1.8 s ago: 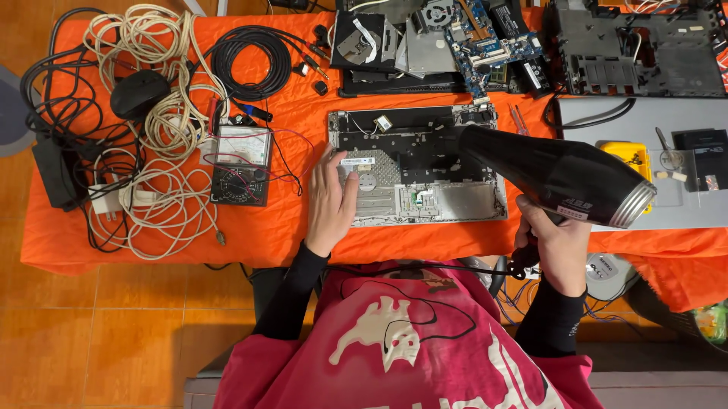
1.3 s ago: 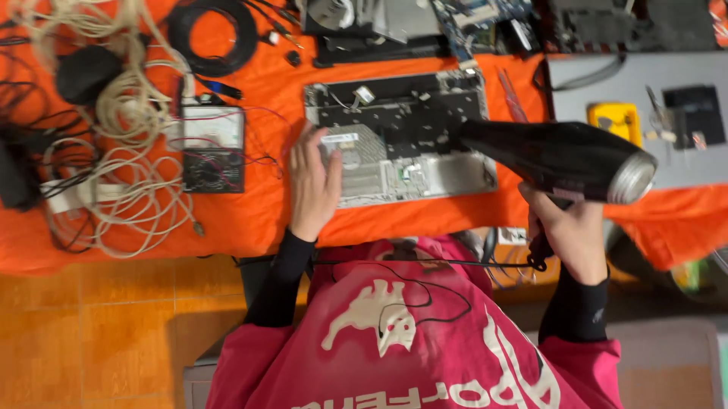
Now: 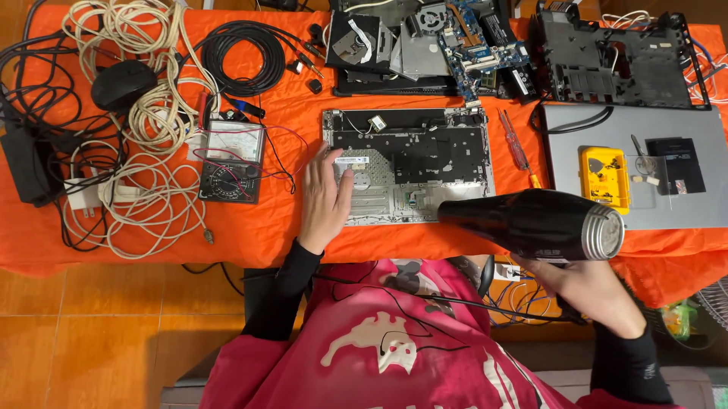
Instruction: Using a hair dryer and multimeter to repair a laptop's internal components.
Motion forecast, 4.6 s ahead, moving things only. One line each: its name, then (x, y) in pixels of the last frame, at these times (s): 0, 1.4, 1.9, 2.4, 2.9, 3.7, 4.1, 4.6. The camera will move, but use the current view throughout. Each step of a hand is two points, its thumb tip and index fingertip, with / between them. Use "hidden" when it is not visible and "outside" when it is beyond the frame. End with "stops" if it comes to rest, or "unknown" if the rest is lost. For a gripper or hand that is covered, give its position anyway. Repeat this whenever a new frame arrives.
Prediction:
black hair dryer: (535, 223) (516, 217) (518, 219) (519, 219) (514, 219) (504, 180) (561, 162) (561, 149)
right hand: (525, 262)/(521, 236) (500, 248)/(501, 237) (499, 250)/(501, 239) (499, 252)/(502, 247) (498, 256)/(496, 235) (482, 214)/(487, 213) (527, 195)/(529, 202) (528, 178)/(526, 183)

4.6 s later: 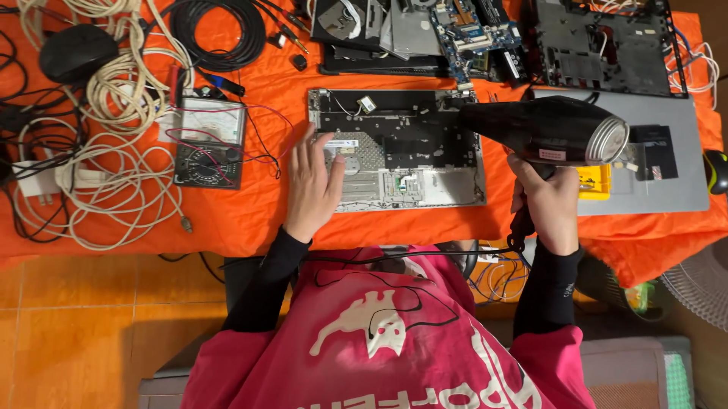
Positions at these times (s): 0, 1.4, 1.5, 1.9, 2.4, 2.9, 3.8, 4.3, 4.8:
black hair dryer: (546, 130) (571, 184) (575, 187) (572, 190) (570, 195) (506, 201) (423, 104) outside outside
left hand: (340, 159)/(329, 136) (342, 164)/(330, 143) (342, 164)/(331, 142) (341, 164)/(330, 142) (333, 162)/(320, 138) (324, 160)/(297, 132) (292, 170)/(290, 131) (248, 149)/(237, 106) (61, 196)/(72, 159)
right hand: (513, 159)/(510, 164) (537, 211)/(541, 213) (538, 211)/(541, 212) (539, 220)/(544, 223) (537, 228)/(542, 221) (495, 237)/(492, 211) (405, 157)/(412, 153) (374, 36)/(384, 62) outside/(274, 13)

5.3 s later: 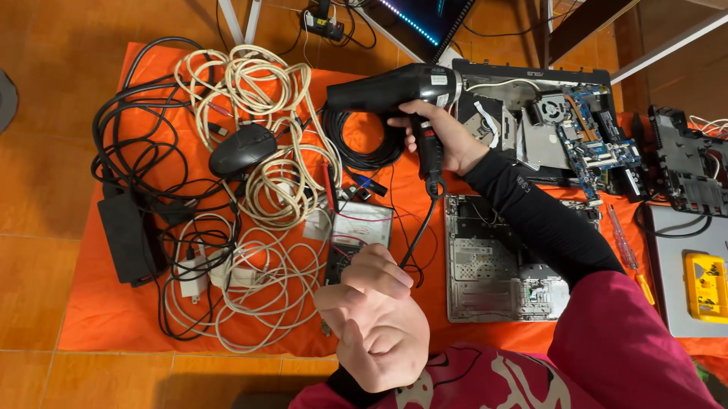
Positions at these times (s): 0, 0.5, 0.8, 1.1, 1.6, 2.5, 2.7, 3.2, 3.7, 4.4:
black hair dryer: (400, 90) (399, 97) (394, 118) stops
left hand: (350, 325)/(359, 294) (354, 308)/(376, 274) (370, 297)/(387, 265) (410, 295)/(427, 265) (430, 279)/(436, 257) (407, 230)/(407, 220) (403, 231)/(402, 221) (401, 229)/(397, 219) (406, 226)/(403, 216) (412, 236)/(418, 227)
right hand: (405, 105)/(401, 118) (416, 149)/(416, 149) (430, 171)/(428, 153) (475, 201)/(465, 178) (568, 220)/(555, 203) (580, 257)/(572, 245) (582, 269)/(573, 261) (584, 278)/(578, 270) (588, 272)/(585, 263) (588, 257)/(581, 246)

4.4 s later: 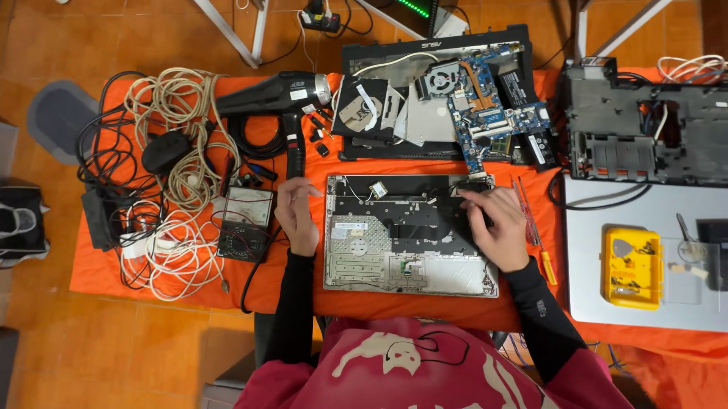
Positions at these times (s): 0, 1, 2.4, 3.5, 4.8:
left hand: (300, 190)/(308, 182) (300, 192)/(310, 187) (309, 192)/(316, 184) (325, 183)/(332, 178) (311, 177)/(320, 174)
right hand: (472, 203)/(462, 192) (480, 188)/(472, 177) (470, 189)/(461, 178) stops

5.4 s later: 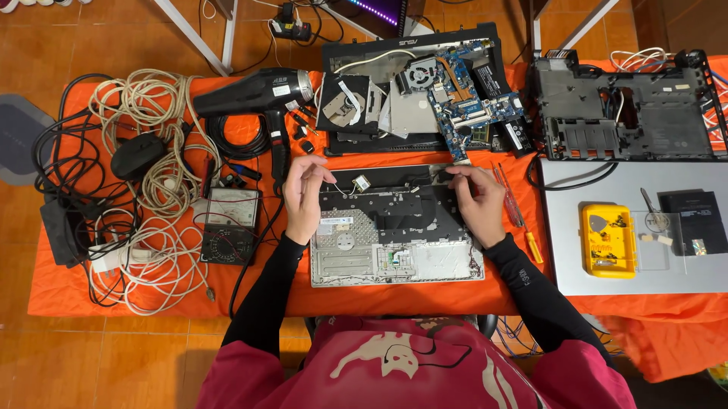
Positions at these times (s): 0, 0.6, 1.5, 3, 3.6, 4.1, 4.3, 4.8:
red multimeter probe: (206, 176) (206, 176) (206, 176) (206, 176) (206, 176) (206, 176) (206, 176) (188, 167)
left hand: (318, 170)/(324, 164) (316, 170)/(322, 165) (316, 171)/(321, 164) (318, 174)/(323, 166) (353, 213)/(330, 164) (378, 278)/(363, 212) (378, 276)/(363, 215) (196, 173)/(174, 164)
right hand: (459, 175)/(450, 169) (456, 178)/(447, 171) (454, 177)/(445, 172) (459, 180)/(448, 174) (455, 183)/(450, 172) (418, 242)/(414, 222) (392, 253)/(390, 233) (390, 245)/(390, 229)

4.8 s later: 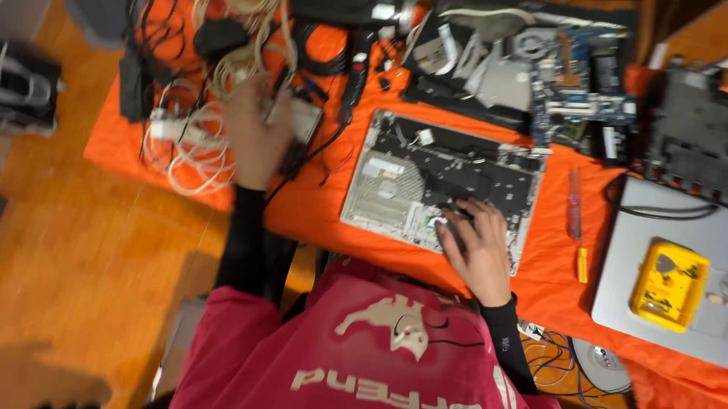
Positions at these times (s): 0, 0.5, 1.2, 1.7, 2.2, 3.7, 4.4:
red multimeter probe: (279, 84) (269, 76) (447, 211) (484, 256) (436, 240) (455, 220) (440, 206)
black multimeter probe: hidden hidden hidden (475, 246) (434, 223) (429, 218) (445, 207)
left hand: (286, 93)/(270, 77) (268, 82)/(266, 72) (410, 216)/(440, 209) (369, 206)/(376, 175) (417, 227)/(443, 231) (439, 225)/(436, 198) (421, 205)/(433, 204)
right hand: (443, 225)/(449, 210) (441, 233)/(445, 217) (440, 218)/(445, 192) (491, 249)/(498, 244) (442, 237)/(445, 228) (462, 223)/(443, 205) (449, 218)/(445, 203)

